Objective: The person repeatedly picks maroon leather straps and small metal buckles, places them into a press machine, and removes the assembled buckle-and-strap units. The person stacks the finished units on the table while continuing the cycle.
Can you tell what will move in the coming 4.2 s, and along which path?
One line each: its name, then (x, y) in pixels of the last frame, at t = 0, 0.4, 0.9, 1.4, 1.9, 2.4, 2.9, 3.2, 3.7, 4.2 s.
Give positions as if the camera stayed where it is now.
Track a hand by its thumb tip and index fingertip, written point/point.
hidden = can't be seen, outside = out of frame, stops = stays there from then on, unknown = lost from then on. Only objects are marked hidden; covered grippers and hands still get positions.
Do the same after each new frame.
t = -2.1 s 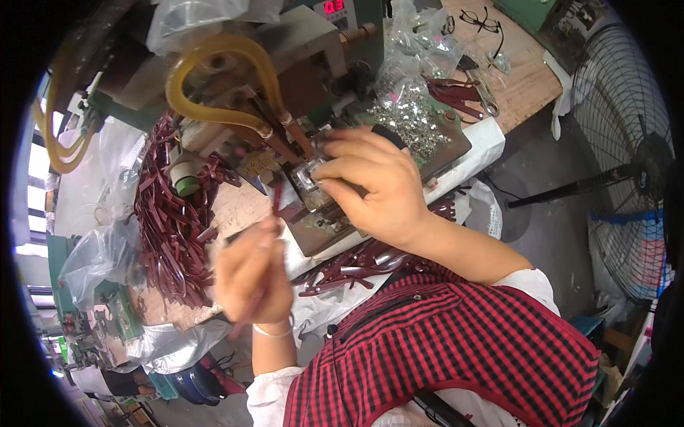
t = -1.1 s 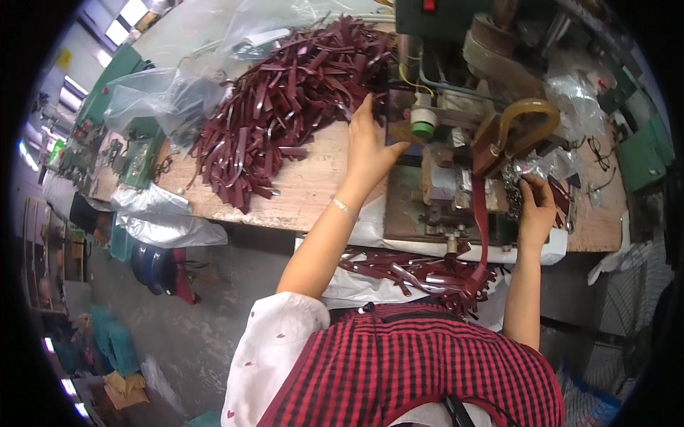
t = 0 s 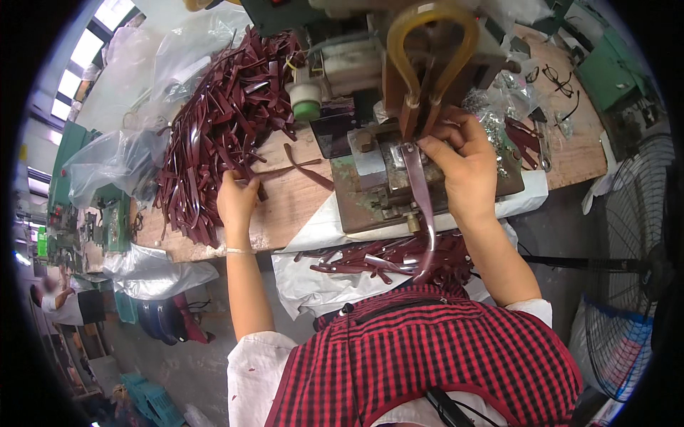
maroon strap: (276, 171) (285, 167) (276, 176) (416, 206) (421, 207) (425, 209) (425, 209) (425, 209) (425, 209) hidden
maroon strap: (307, 171) (307, 171) (307, 171) (307, 171) (307, 171) (307, 171) (274, 183) (265, 187) (260, 174) (394, 215)
left hand: (254, 180)/(240, 181) (297, 182)/(311, 170) (259, 187)/(269, 175) (404, 233)/(407, 243) (409, 239)/(412, 245) (401, 255)/(412, 250) (265, 154)/(259, 127) (256, 196)/(254, 184) (256, 165)/(262, 161) (419, 214)/(425, 214)
right hand: (421, 141)/(431, 114) (438, 157)/(443, 113) (509, 196)/(515, 181) (483, 158)/(486, 153) (490, 137)/(494, 134) (475, 140)/(476, 127) (487, 142)/(487, 133) (502, 177)/(501, 167) (423, 144)/(432, 116) (477, 151)/(480, 133)

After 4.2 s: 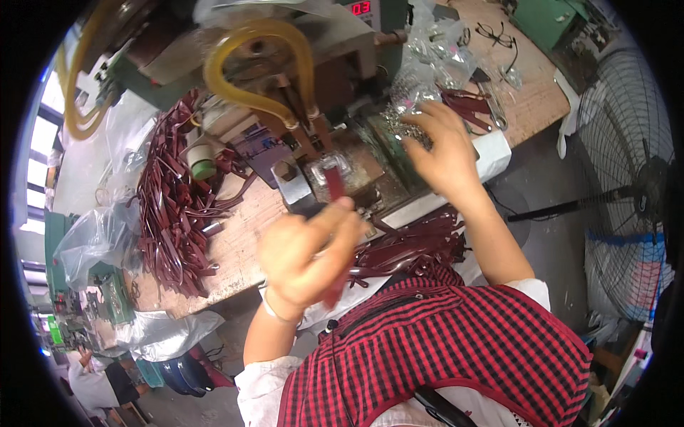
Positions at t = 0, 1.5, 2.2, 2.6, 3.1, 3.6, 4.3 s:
maroon strap: (341, 226) (380, 211) hidden hidden hidden hidden hidden
maroon strap: hidden (205, 234) (193, 192) (356, 213) (374, 209) (366, 211) (366, 211)
maroon strap: hidden hidden hidden hidden hidden (221, 206) (234, 213)
left hand: (354, 223)/(355, 222) (199, 238)/(196, 232) (198, 174)/(212, 151) (372, 223)/(369, 209) (373, 234)/(367, 221) (216, 209)/(217, 203) (225, 200)/(221, 195)
right hand: (411, 137)/(408, 119) (450, 147)/(446, 137) (332, 155)/(335, 120) (419, 139)/(421, 128) (413, 131)/(419, 123) (413, 123)/(415, 120) (350, 143)/(351, 122)

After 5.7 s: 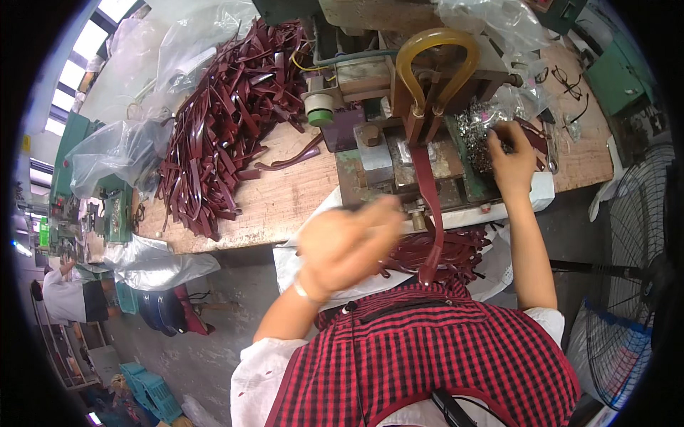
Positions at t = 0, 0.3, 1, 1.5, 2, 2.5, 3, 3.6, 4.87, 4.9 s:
maroon strap: (294, 157) (285, 158) (276, 155) (319, 196) (429, 206) (431, 204) (431, 204) (431, 204) hidden hidden
maroon strap: hidden hidden (291, 149) (291, 149) (291, 149) (291, 149) (263, 154) (249, 175) (432, 204) (433, 205)
left hand: (384, 221)/(390, 214) (274, 169)/(277, 163) (281, 151)/(276, 152) (323, 202)/(316, 182) (440, 216)/(437, 208) (398, 230)/(398, 220) (255, 138)/(242, 122) (257, 161)/(255, 162) (412, 221)/(417, 210) (401, 227)/(405, 216)
right hand: (491, 135)/(495, 128) (483, 133)/(482, 124) (460, 137)/(467, 117) (422, 151)/(440, 109) (494, 140)/(501, 135) (498, 130)/(499, 122) (498, 140)/(500, 132) (428, 136)/(435, 111) (489, 133)/(489, 126) (494, 132)/(495, 127)

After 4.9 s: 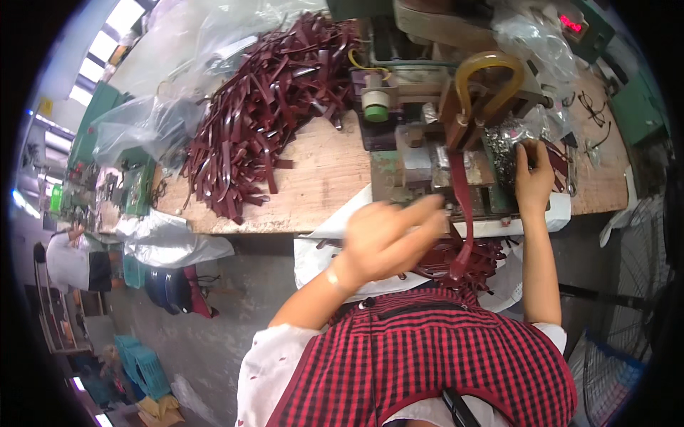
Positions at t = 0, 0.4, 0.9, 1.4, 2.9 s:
maroon strap: hidden (256, 163) (294, 144) (292, 153) (453, 206)
left hand: (431, 227)/(438, 215) (260, 154)/(240, 162) (306, 129)/(309, 133) (298, 147)/(332, 141) (275, 155)/(278, 145)
right hand: (520, 149)/(522, 144) (509, 137)/(509, 132) (522, 174)/(522, 163) (458, 145)/(465, 120) (511, 155)/(512, 149)

